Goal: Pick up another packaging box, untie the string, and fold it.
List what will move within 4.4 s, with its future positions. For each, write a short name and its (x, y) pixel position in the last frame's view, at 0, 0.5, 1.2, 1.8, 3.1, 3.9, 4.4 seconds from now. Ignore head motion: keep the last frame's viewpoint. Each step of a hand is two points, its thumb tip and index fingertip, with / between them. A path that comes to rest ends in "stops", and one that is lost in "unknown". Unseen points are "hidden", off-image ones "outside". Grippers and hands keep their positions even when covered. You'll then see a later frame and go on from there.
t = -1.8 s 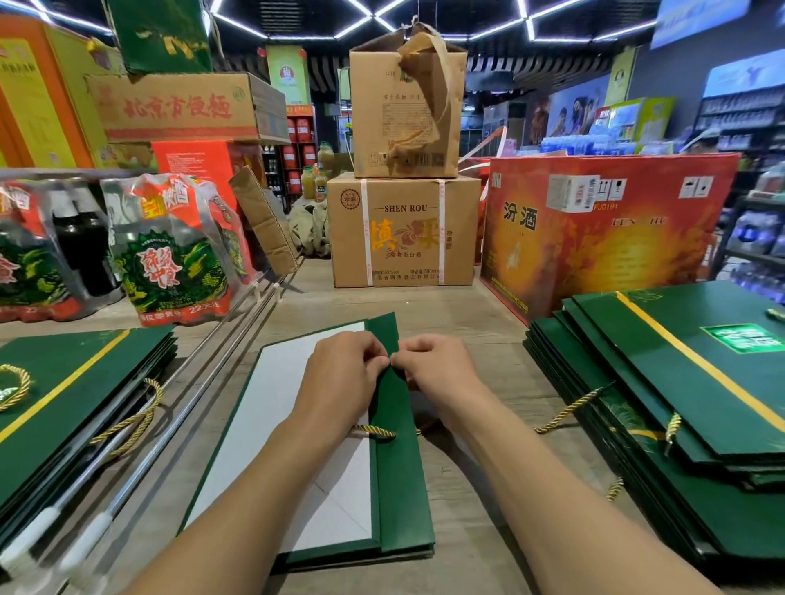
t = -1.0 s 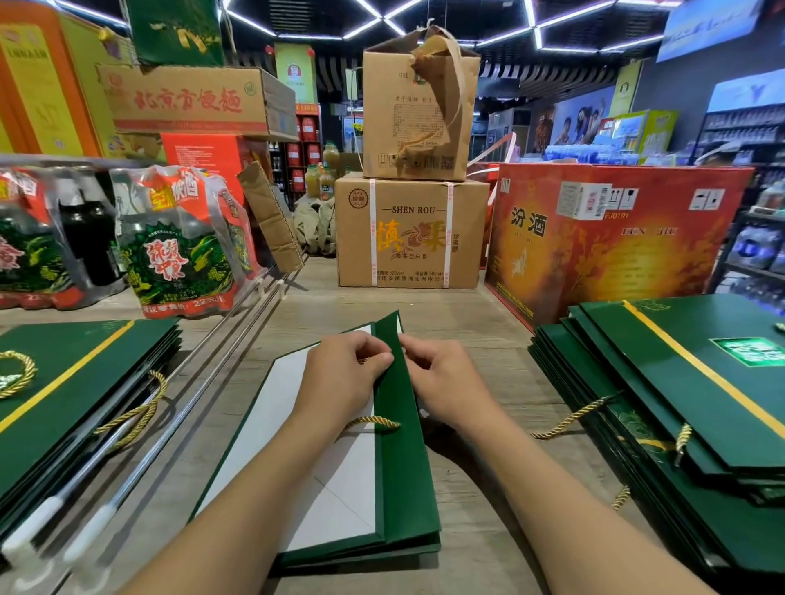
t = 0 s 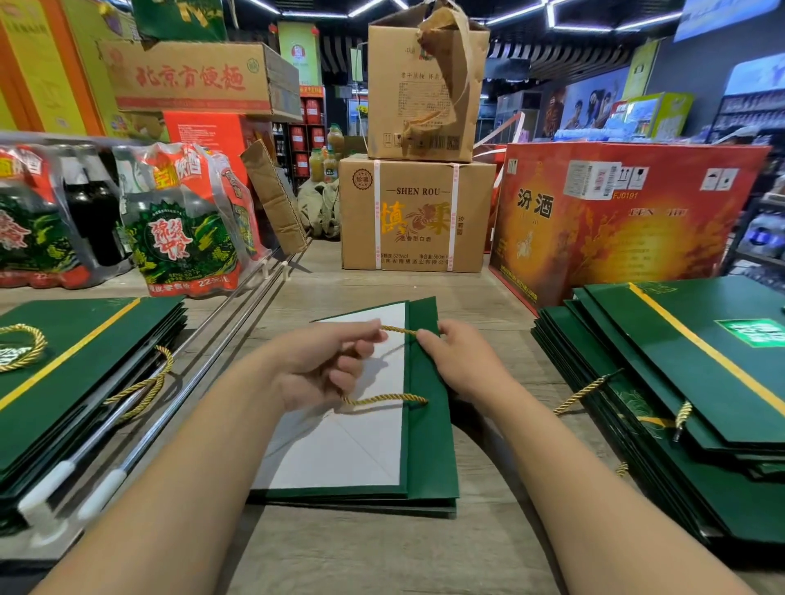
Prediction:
green and white gift bag with gold rope handles: (358, 395) (370, 382) (377, 352) (385, 258) (367, 410) stops
left hand: (384, 329)/(383, 343) (353, 327)/(358, 335) (312, 313)/(318, 318) (279, 239)/(296, 255) (372, 379)/(355, 351) (389, 348)/(388, 342) (378, 326)/(376, 321)
right hand: (419, 329)/(418, 348) (427, 318)/(423, 327) (444, 296)/(448, 300) (468, 284)/(460, 273) (406, 355)/(413, 361) (417, 351)/(415, 356) (418, 340)/(415, 343)

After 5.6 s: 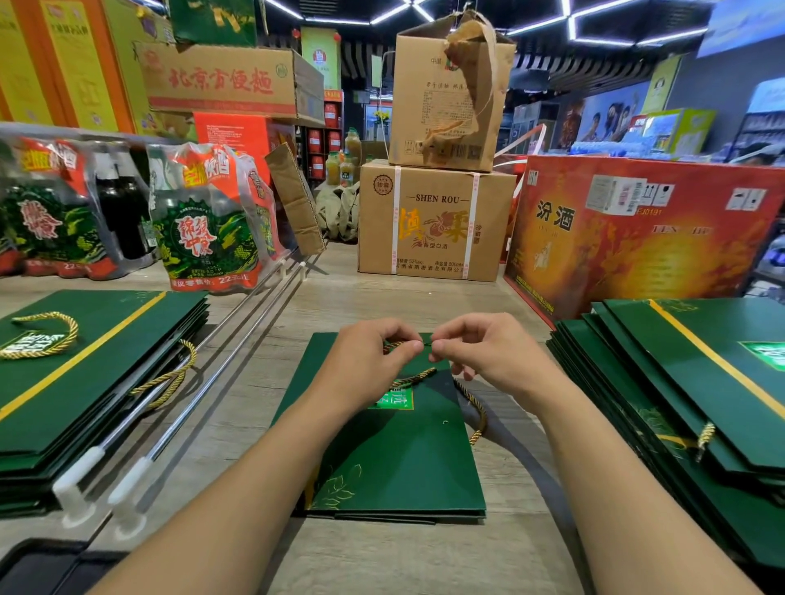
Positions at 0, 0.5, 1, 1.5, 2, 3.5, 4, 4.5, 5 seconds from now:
green and white gift bag with gold rope handles: (378, 415) (379, 415) (377, 409) (380, 381) (375, 381) (385, 380) (391, 387) (394, 389) (395, 393)
left hand: (420, 342)/(422, 343) (412, 350)/(413, 354) (409, 349)/(411, 351) (432, 361)/(432, 360) (433, 354)/(427, 353) (421, 340)/(426, 340) (412, 327)/(416, 326) (386, 344)/(367, 345) (353, 327)/(362, 339)
right hand: (435, 347)/(434, 346) (441, 392)/(463, 404) (434, 399)/(445, 397) (435, 360)/(443, 368) (433, 351)/(432, 364) (439, 351)/(415, 354) (445, 340)/(444, 358) (439, 333)/(447, 357) (453, 336)/(455, 360)

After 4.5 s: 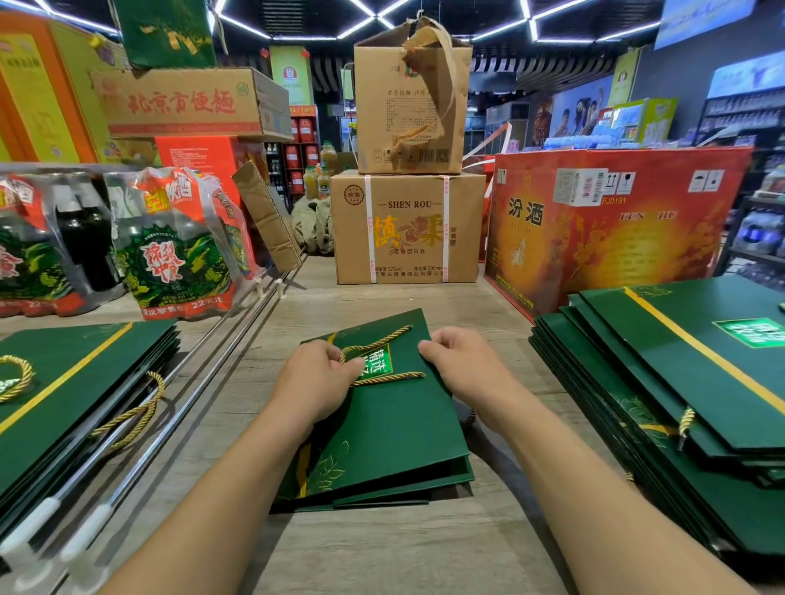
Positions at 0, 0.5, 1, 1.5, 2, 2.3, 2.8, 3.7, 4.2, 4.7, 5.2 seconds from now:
green and white gift bag with gold rope handles: (374, 402) (376, 406) (378, 412) (381, 411) (393, 408) (410, 370) (368, 323) (381, 311) (262, 292) (55, 346) (48, 396)
left hand: (362, 356)/(344, 359) (327, 342)/(338, 354) (361, 376)/(337, 355) (358, 366)/(344, 377) (375, 373)/(347, 352) (475, 476)/(462, 352) (359, 308)/(370, 339) (320, 358)/(318, 336) (130, 335)/(116, 318) outside outside
right hand: (416, 340)/(426, 364) (430, 342)/(434, 367) (395, 372)/(408, 342) (398, 370)/(413, 346) (438, 370)/(450, 383) (463, 343)/(455, 354) (461, 304)/(451, 329) (436, 331)/(445, 317) (277, 328)/(301, 315) outside/(25, 377) outside/(64, 462)

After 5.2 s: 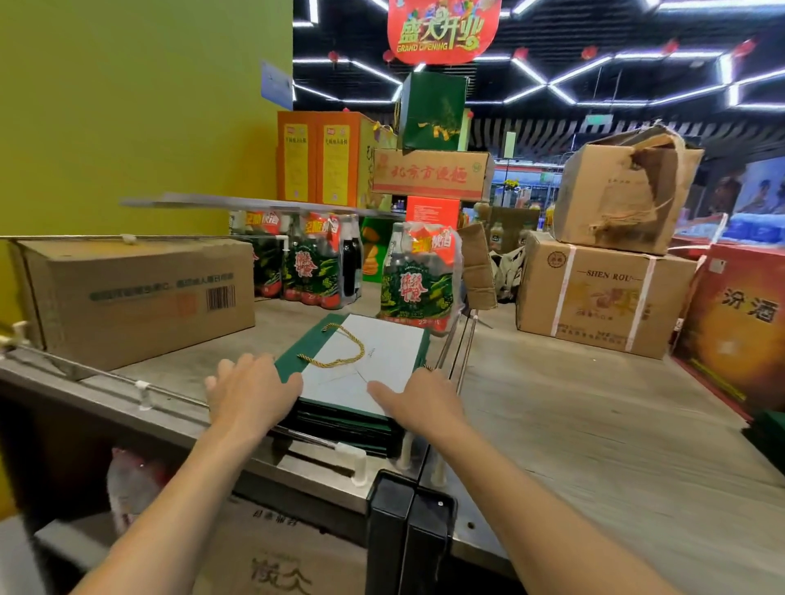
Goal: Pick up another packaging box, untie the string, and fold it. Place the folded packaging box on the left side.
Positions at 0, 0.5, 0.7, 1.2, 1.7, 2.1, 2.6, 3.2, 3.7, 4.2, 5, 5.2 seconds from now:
green and white gift bag with gold rope handles: (352, 362) (350, 364) (336, 360) stops
green and white gift bag with gold rope handles: outside outside outside outside outside outside outside (644, 390) (556, 434) (560, 441) stops
left hand: (291, 370)/(277, 376) (373, 353)/(355, 350) (447, 366)/(427, 357) (704, 419)/(663, 390) outside outside outside (632, 399)/(603, 371) (549, 439)/(517, 419) (565, 418)/(544, 387) (639, 411)/(622, 386) (620, 400)/(624, 402)
right hand: (370, 381)/(401, 405) (432, 372)/(456, 359) (495, 387)/(512, 370) (756, 437)/(778, 419) outside outside outside (748, 436)/(743, 433) (618, 458)/(644, 474) (662, 451)/(674, 469) (643, 416)/(640, 414) (644, 417)/(643, 416)

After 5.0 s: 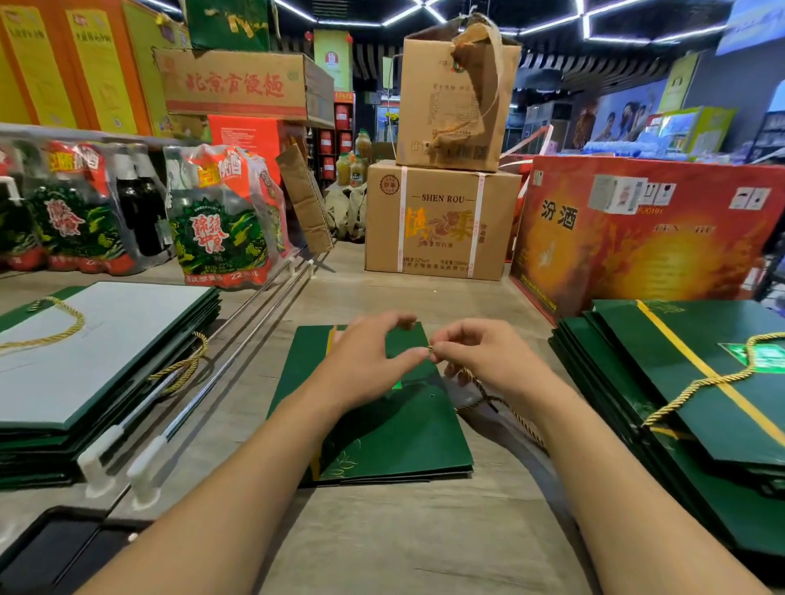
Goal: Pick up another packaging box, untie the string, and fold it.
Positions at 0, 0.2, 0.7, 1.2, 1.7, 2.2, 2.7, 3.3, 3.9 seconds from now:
left hand: (427, 346)/(418, 319) (412, 337)/(417, 338) (412, 340)/(417, 349) (416, 343)/(418, 336) (411, 367)/(413, 369) (418, 362)/(420, 365) (430, 366)/(426, 368) (425, 369)/(416, 363) (417, 362)/(421, 365)
right hand: (436, 350)/(434, 348) (435, 352)/(436, 349) (433, 354)/(432, 358) (436, 355)/(434, 353) (442, 372)/(451, 396) (432, 376)/(435, 379) (430, 367)/(431, 373) (419, 369)/(404, 349) (429, 337)/(422, 372)

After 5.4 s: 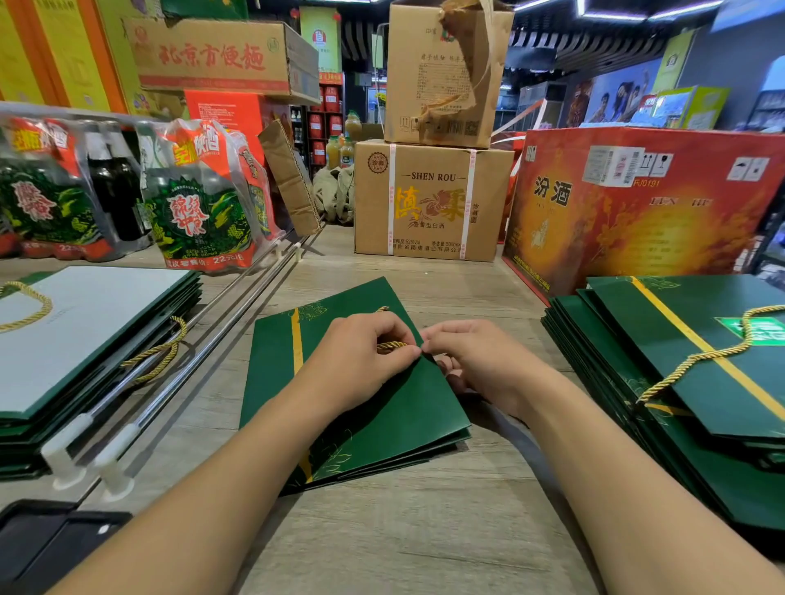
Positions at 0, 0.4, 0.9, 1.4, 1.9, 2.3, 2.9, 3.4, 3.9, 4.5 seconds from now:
green and white gift bag with gold rope handles: (351, 374) (345, 375) (351, 385) (356, 387) (355, 400) (360, 405) (375, 408) (392, 385) (414, 342) (413, 224)
left hand: (419, 347)/(414, 350) (409, 344)/(405, 346) (402, 343)/(409, 339) (410, 346)/(410, 346) (412, 344)/(408, 342) (410, 343)/(404, 347) (404, 337)/(389, 355) (392, 351)/(385, 356) (348, 319)/(341, 336) (299, 229)/(318, 262)
right hand: (422, 349)/(406, 353) (408, 362)/(400, 348) (408, 348)/(393, 339) (418, 345)/(395, 341) (416, 352)/(395, 338) (425, 339)/(407, 345) (425, 342)/(426, 352) (443, 325)/(455, 347) (472, 298)/(486, 291) (497, 254)/(485, 264)

